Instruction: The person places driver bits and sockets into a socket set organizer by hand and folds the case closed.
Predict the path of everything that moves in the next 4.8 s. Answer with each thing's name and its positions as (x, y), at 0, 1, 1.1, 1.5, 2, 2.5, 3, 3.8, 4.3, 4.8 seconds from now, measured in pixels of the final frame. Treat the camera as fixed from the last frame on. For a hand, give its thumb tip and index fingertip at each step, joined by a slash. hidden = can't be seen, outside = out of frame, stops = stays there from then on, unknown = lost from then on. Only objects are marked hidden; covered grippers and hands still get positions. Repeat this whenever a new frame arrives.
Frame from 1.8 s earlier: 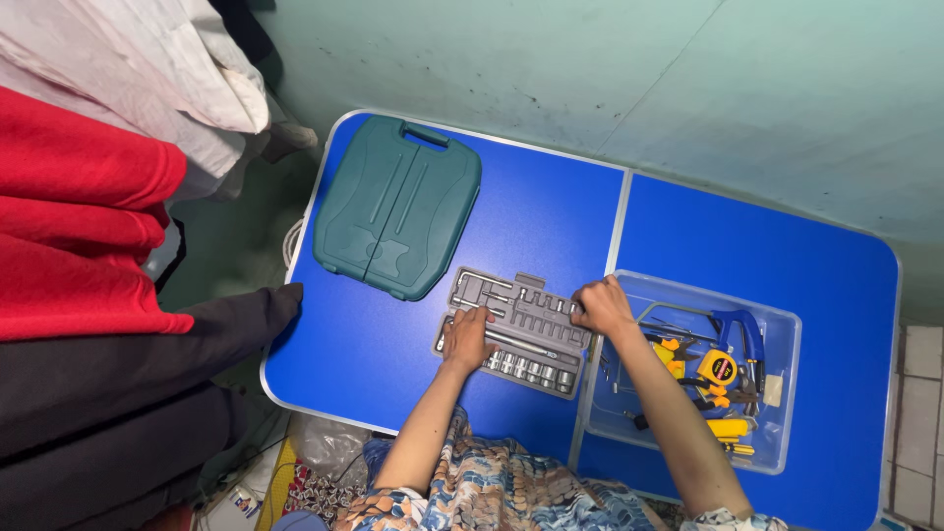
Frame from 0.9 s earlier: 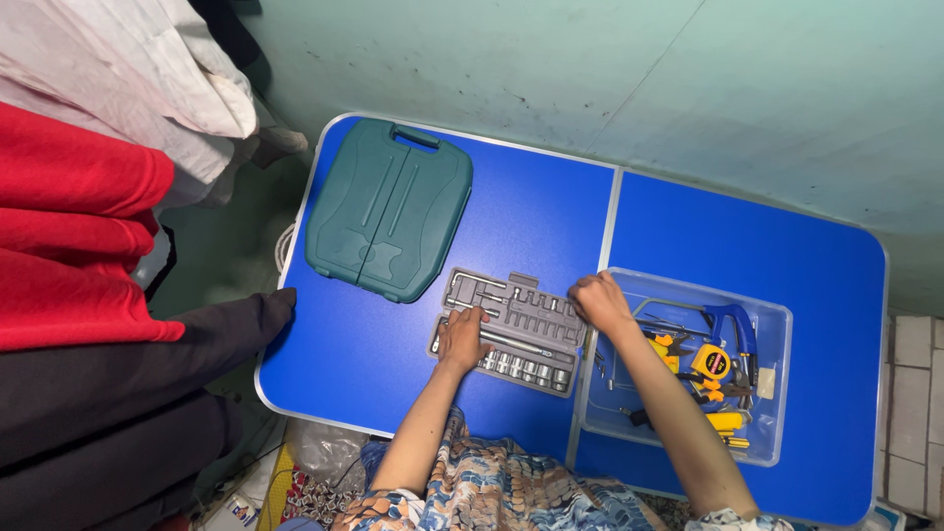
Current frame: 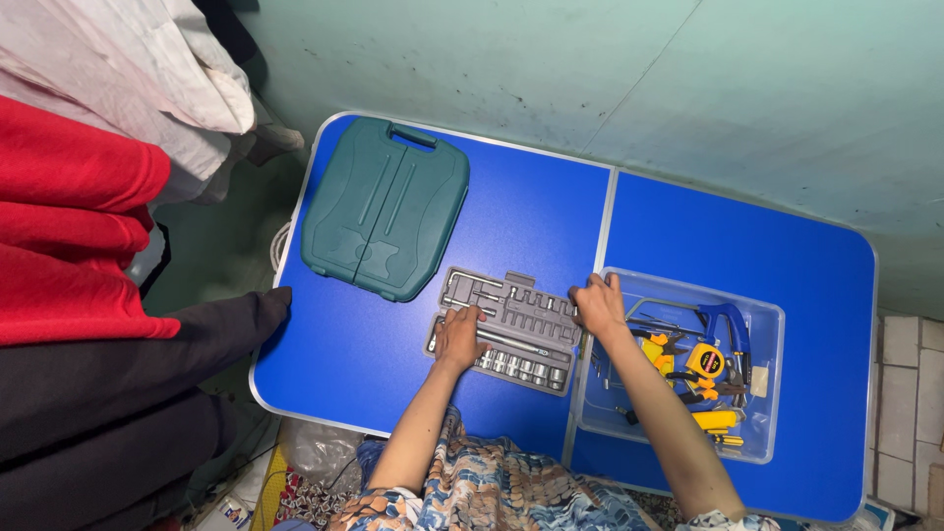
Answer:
small chrome socket: hidden hidden hidden hidden hidden hidden (611, 295) (573, 291) stops
right hand: (574, 321)/(576, 304) (578, 309)/(575, 311) (577, 306)/(573, 310) (568, 316)/(574, 312) (589, 277)/(590, 276) (612, 298)/(609, 279) (607, 295)/(612, 285) (570, 297)/(576, 285) (573, 290)/(564, 279) (572, 297)/(570, 275)

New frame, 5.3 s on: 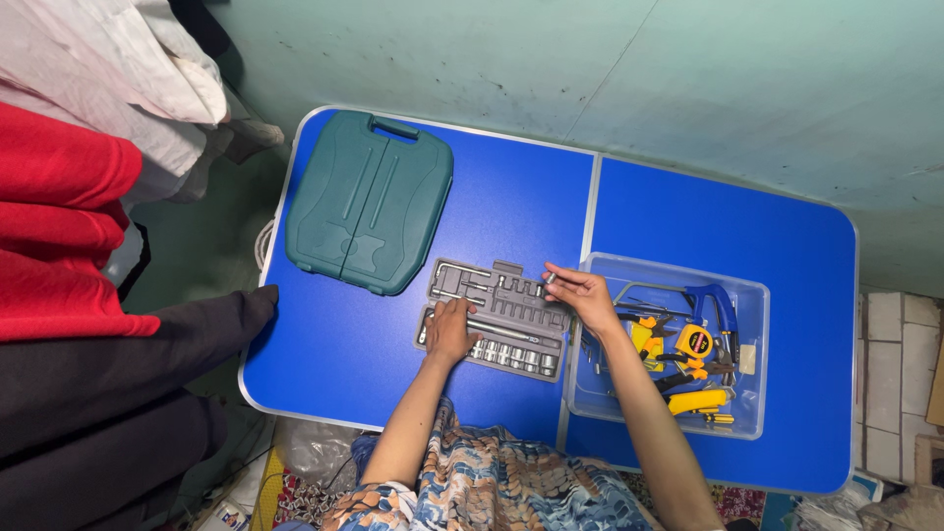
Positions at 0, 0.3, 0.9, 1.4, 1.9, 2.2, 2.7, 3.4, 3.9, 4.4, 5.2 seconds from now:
small chrome socket: (550, 277) (547, 283) (549, 289) (546, 281) (552, 277) (553, 277) (548, 285) (548, 300) (542, 290) (545, 278) (529, 278)
right hand: (551, 285)/(548, 263) (545, 293)/(540, 269) (542, 292)/(541, 284) (560, 273)/(544, 271) (560, 275)/(544, 271) (560, 275)/(544, 272) (558, 281)/(538, 277) (548, 291)/(540, 298) (546, 291)/(534, 290) (541, 286)/(540, 275) (525, 281)/(524, 274)

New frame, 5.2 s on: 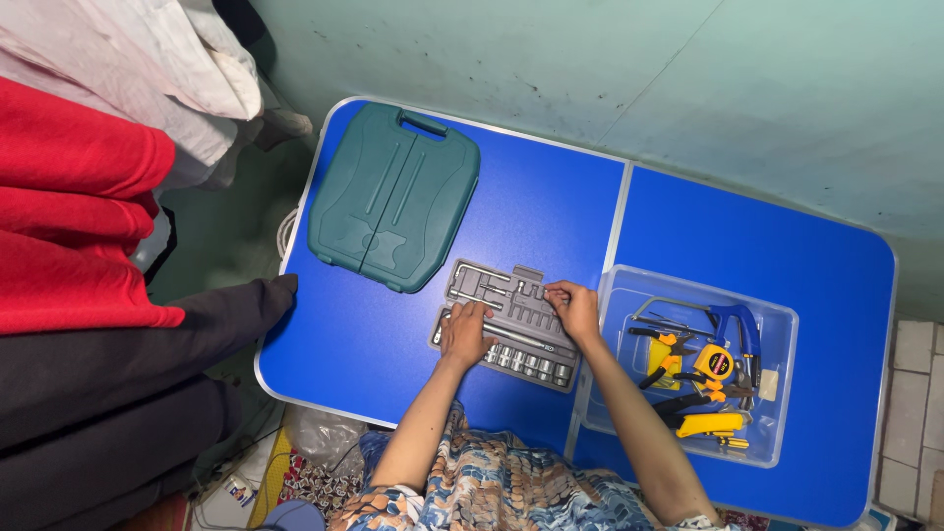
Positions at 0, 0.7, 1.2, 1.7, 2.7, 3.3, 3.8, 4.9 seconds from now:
small chrome socket: hidden hidden hidden hidden (608, 373) (610, 368) (594, 319) (576, 320)
left hand: (495, 343)/(488, 316) (496, 343)/(488, 314) (496, 344)/(489, 315) (496, 345)/(488, 318) (564, 362)/(562, 345) (543, 354)/(538, 343) (580, 351)/(576, 325) (569, 318)/(572, 309)
right hand: (546, 294)/(546, 287) (549, 291)/(550, 289) (550, 288)/(549, 287) (601, 280)/(599, 277) (607, 388)/(615, 368) (606, 381)/(613, 362) (607, 322)/(603, 306) (582, 332)/(580, 309)

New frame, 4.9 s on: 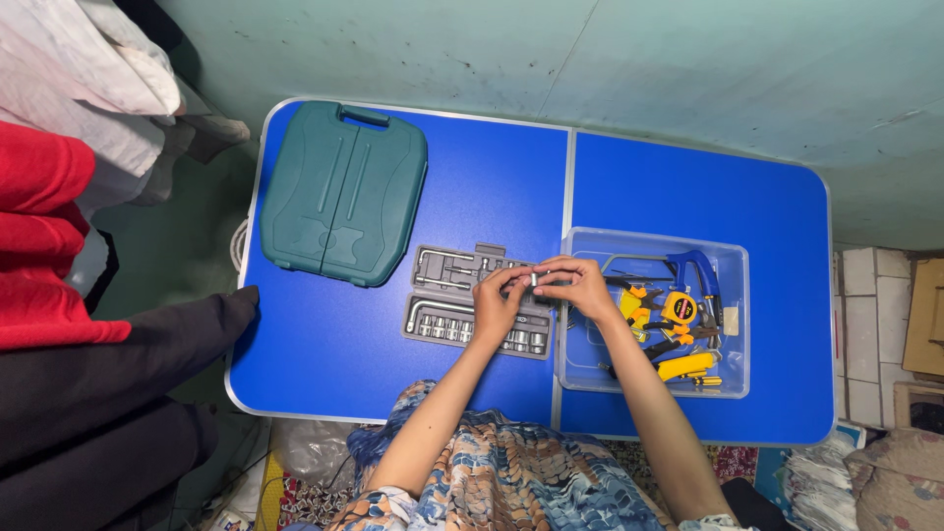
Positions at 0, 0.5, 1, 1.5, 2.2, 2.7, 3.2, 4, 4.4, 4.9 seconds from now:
small chrome socket: hidden hidden hidden hidden hidden hidden (546, 301) (527, 270) (524, 263) (522, 259)
left hand: (527, 278)/(528, 268) (494, 315)/(489, 288) (490, 315)/(481, 288) (487, 319)/(482, 289) (537, 328)/(535, 313) (531, 330)/(528, 318) (548, 305)/(545, 287) (522, 274)/(514, 250) (520, 272)/(512, 252) (513, 264)/(509, 251)
right hand: (542, 290)/(537, 269) (538, 280)/(534, 265) (535, 280)/(534, 277) (539, 275)/(537, 278) (598, 300)/(590, 289) (594, 353)/(596, 346) (548, 303)/(553, 295) (529, 282)/(537, 266) (527, 274)/(532, 260) (521, 267)/(524, 250)

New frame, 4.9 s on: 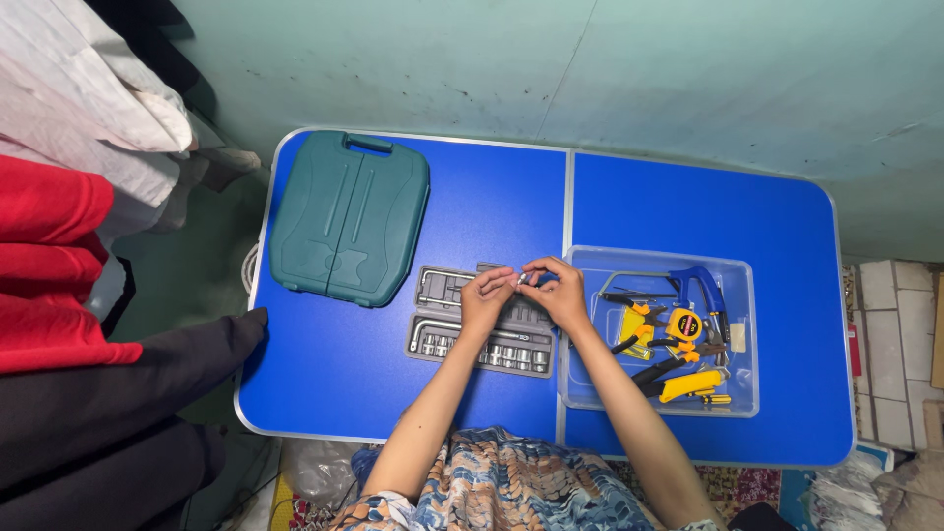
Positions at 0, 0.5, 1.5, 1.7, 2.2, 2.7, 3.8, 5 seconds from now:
small chrome socket: (522, 277) (516, 277) (508, 284) (503, 282) (500, 281) hidden (514, 286) (514, 286)
left hand: (513, 282)/(510, 270) (507, 279)/(509, 274) (472, 305)/(468, 303) (468, 309)/(463, 305) (469, 312)/(462, 306) (471, 315)/(463, 304) (507, 357)/(514, 317) (525, 324)/(526, 312)
right hand: (520, 285)/(523, 268) (522, 285)/(520, 269) (504, 293)/(507, 279) (497, 290)/(500, 278) (495, 285)/(497, 281) (502, 292)/(500, 283) (579, 357)/(576, 324) (594, 322)/(587, 311)

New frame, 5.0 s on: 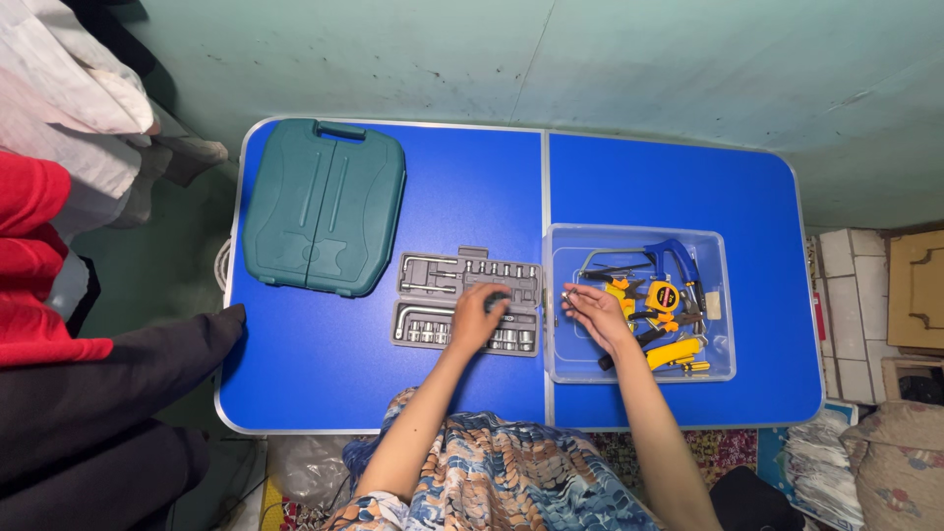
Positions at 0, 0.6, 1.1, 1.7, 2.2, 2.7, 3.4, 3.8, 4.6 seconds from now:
bunch of small driver bits: (571, 299) (533, 295) (530, 292) (520, 299) (506, 313) (505, 313) (505, 311) (507, 313) (508, 319)
small driver bit: hidden hidden (516, 288) (462, 285) (464, 288) (464, 289) (471, 288) (474, 291) hidden
left hand: (506, 302)/(506, 291) (520, 298)/(522, 289) (511, 293)/(513, 280) (461, 285)/(462, 279) (463, 289)/(464, 285) (460, 291)/(464, 285) (470, 289)/(469, 288) (474, 292)/(471, 285) (512, 289)/(513, 288)
right hand: (573, 297)/(566, 287) (543, 290)/(532, 279) (539, 289)/(526, 279) (522, 289)/(511, 292) (506, 312)/(500, 318) (502, 310)/(496, 317) (506, 312)/(500, 318) (506, 312)/(500, 317) (514, 325)/(510, 328)

